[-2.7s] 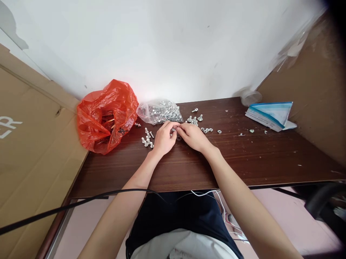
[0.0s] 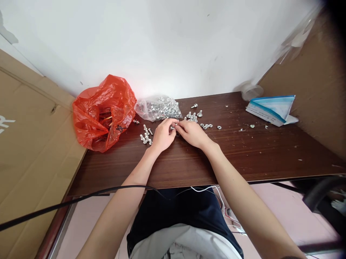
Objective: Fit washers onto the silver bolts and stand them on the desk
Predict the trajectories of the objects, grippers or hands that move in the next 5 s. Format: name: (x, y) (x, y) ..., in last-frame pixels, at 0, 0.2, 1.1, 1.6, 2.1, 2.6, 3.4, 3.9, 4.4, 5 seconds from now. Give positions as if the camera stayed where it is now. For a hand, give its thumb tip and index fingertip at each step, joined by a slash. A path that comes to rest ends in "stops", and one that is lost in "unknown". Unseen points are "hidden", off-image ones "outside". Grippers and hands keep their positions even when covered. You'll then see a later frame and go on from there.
right hand: (175, 125)/(176, 132) (175, 126)/(176, 132) (175, 126)/(177, 132) (176, 126)/(177, 132) (178, 122)/(178, 129) (177, 120)/(181, 133) (175, 121)/(181, 134) (174, 120)/(180, 133) (177, 120)/(177, 125) (177, 120)/(179, 128)

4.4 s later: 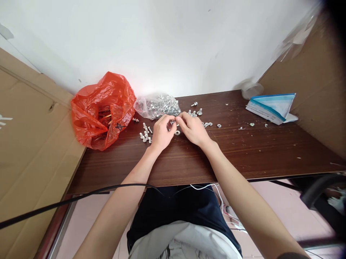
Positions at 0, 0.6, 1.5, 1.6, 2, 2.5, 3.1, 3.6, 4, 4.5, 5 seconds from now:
right hand: (176, 118)/(177, 123) (177, 118)/(178, 126) (176, 120)/(175, 123) (176, 120)/(174, 122) (177, 119)/(179, 126) (175, 120)/(180, 128) (175, 121)/(181, 130) (175, 121)/(181, 129) (175, 122)/(177, 125) stops

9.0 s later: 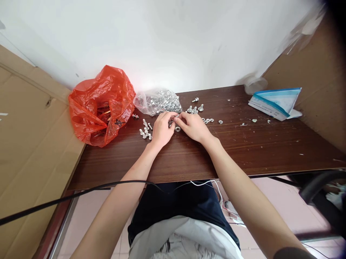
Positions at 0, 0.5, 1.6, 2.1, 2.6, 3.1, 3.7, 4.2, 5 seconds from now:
silver bolt: (172, 120) (172, 120) (167, 121) (175, 113) hidden hidden hidden hidden (172, 115)
left hand: (173, 121)/(178, 116) (173, 121)/(178, 117) (172, 120)/(173, 115) (177, 116)/(181, 110) (171, 116)/(172, 118) (172, 121)/(173, 121) (175, 116)/(175, 121) (175, 118)/(175, 121) (172, 115)/(172, 117)
right hand: (175, 119)/(178, 124) (175, 119)/(178, 124) (171, 117)/(173, 122) (179, 109)/(179, 117) (168, 112)/(173, 118) (170, 114)/(177, 124) (173, 111)/(177, 122) (173, 111)/(179, 122) (172, 110)/(177, 116)

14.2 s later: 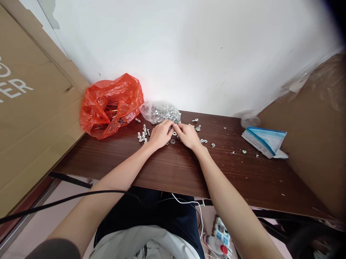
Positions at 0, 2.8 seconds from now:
silver bolt: (172, 127) (159, 129)
right hand: (173, 125)/(179, 135) (172, 124)/(174, 130)

